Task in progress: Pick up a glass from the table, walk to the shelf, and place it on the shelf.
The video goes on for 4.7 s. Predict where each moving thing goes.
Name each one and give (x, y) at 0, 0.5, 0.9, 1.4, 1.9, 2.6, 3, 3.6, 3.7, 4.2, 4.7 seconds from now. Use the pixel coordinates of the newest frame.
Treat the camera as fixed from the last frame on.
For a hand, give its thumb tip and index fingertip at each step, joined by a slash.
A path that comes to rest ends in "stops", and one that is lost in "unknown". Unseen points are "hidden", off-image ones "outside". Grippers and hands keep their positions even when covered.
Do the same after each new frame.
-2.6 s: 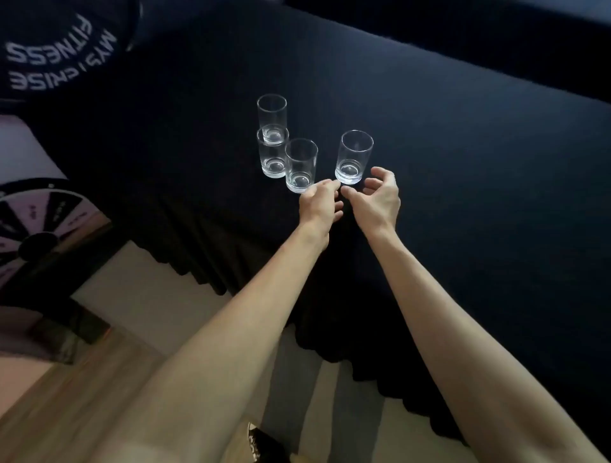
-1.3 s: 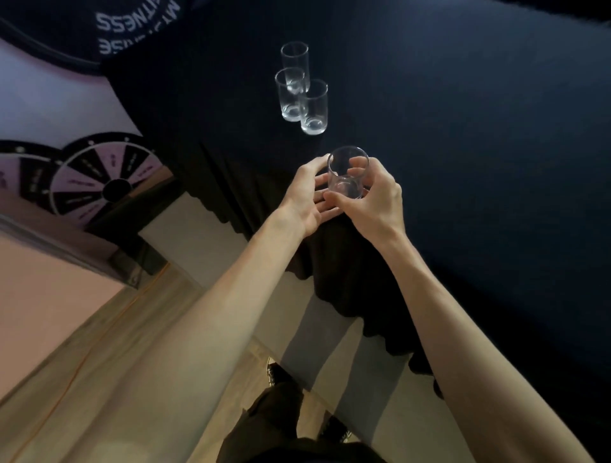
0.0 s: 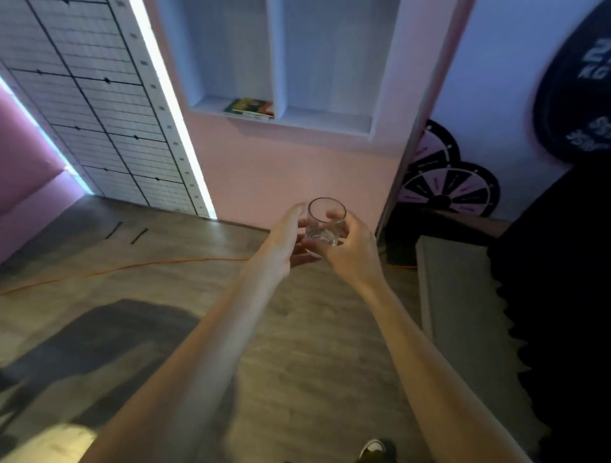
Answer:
clear drinking glass: (326, 222) (203, 180) (187, 125) (180, 71) outside outside outside stops
left hand: (306, 206)/(322, 226) (189, 167)/(205, 180) (172, 117)/(186, 131) (169, 59)/(180, 75) outside/(161, 5) outside outside outside outside outside (236, 30)/(243, 46)
right hand: (301, 240)/(326, 213) (187, 195)/(202, 171) (181, 138)/(186, 116) (171, 79)/(181, 64) (148, 6)/outside outside outside outside outside outside (235, 27)/(236, 27)

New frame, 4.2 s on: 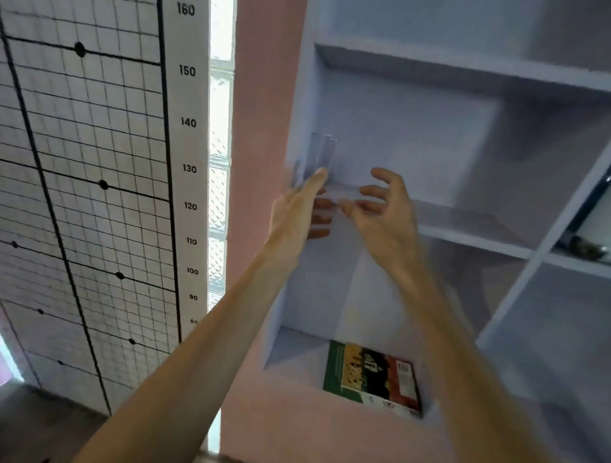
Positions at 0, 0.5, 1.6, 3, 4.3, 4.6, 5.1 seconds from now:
left hand: (323, 171)/(330, 191) (474, 363)/(477, 386) unknown
right hand: (340, 201)/(371, 171) (521, 400)/(529, 403) unknown

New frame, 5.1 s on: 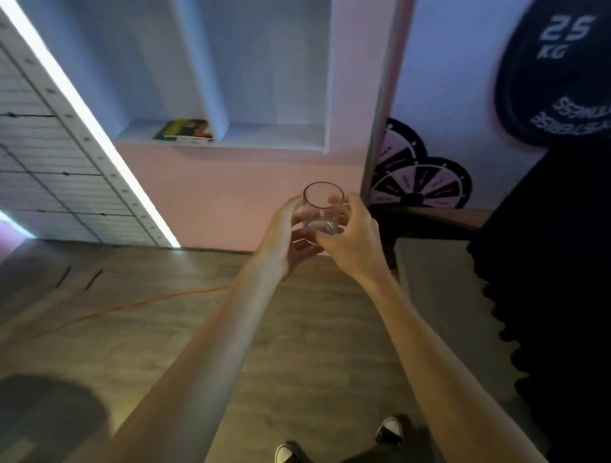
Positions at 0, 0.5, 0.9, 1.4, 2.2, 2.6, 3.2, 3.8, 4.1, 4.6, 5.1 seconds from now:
clear drinking glass: (323, 209) (156, 181) (118, 105) (79, 32) outside outside outside outside hidden hidden hidden
left hand: (307, 199)/(322, 215) (137, 172)/(161, 188) (104, 102)/(127, 123) (66, 31)/(89, 51) outside outside outside outside (139, 55)/(159, 68) (272, 137)/(284, 157) (417, 234)/(419, 272)
right hand: (304, 229)/(329, 202) (148, 200)/(160, 174) (113, 126)/(119, 101) (73, 45)/(83, 21) outside outside outside outside (124, 54)/(127, 38) (261, 146)/(274, 132) (393, 250)/(432, 243)

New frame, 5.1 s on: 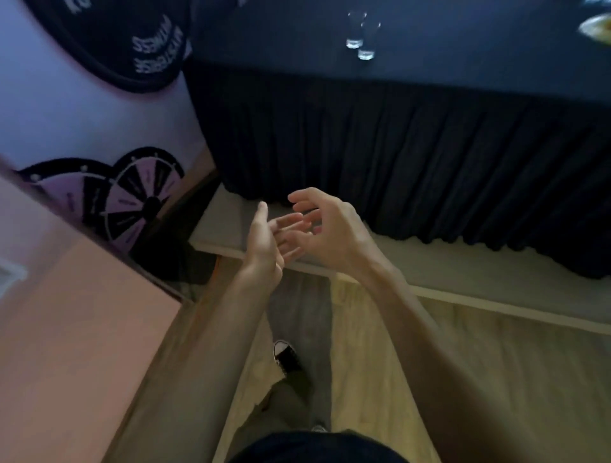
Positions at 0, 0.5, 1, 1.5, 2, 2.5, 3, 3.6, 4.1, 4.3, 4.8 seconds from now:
clear drinking glass: (368, 41) (368, 41) (368, 41) (368, 41) (365, 37) (330, 78) (250, 149) outside hidden hidden hidden
left hand: (264, 204)/(300, 221) (330, 124)/(345, 133) (330, 76)/(344, 90) (347, 35)/(355, 56) (343, 37)/(351, 58) (320, 76)/(323, 90) (235, 146)/(250, 153) outside unknown
right hand: (285, 232)/(290, 194) (328, 139)/(325, 119) (345, 85)/(348, 66) (363, 50)/(384, 36) (357, 42)/(367, 36) (328, 90)/(328, 76) (258, 167)/(245, 147) outside unknown

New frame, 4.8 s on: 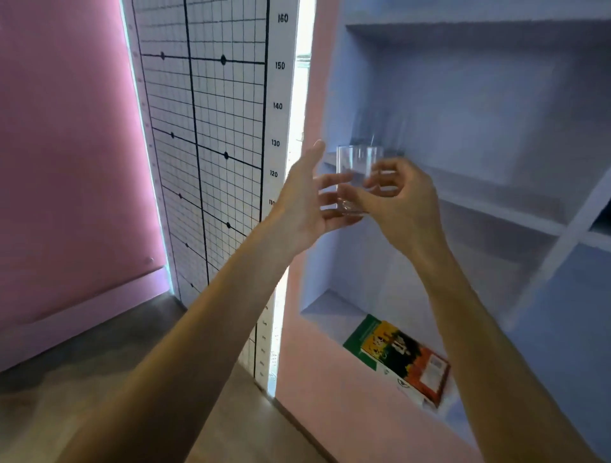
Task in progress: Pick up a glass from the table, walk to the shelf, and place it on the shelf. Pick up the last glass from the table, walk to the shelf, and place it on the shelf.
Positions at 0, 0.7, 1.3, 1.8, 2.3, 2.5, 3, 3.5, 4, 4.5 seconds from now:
clear drinking glass: (358, 179) (354, 131) stops
left hand: (329, 147)/(354, 183) (305, 112)/(330, 138) (303, 113)/(328, 140) (311, 180)/(329, 196) (391, 353)/(396, 371) outside unknown
right hand: (342, 184)/(368, 169) (338, 129)/(368, 126) (336, 129)/(368, 128) (329, 173)/(355, 157) (384, 385)/(402, 365) outside unknown

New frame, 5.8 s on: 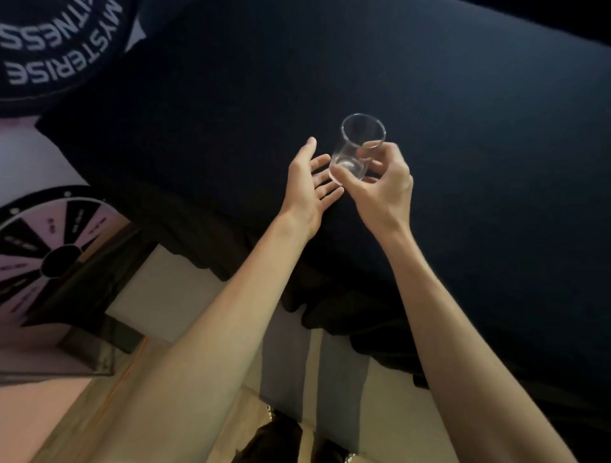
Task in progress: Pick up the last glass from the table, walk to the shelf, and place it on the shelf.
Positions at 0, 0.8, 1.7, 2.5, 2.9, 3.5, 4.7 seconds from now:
clear drinking glass: (356, 150) (250, 447) hidden hidden hidden hidden hidden
left hand: (316, 143)/(332, 160) (209, 458)/(248, 410) unknown
right hand: (334, 167)/(362, 150) outside/(238, 409) unknown

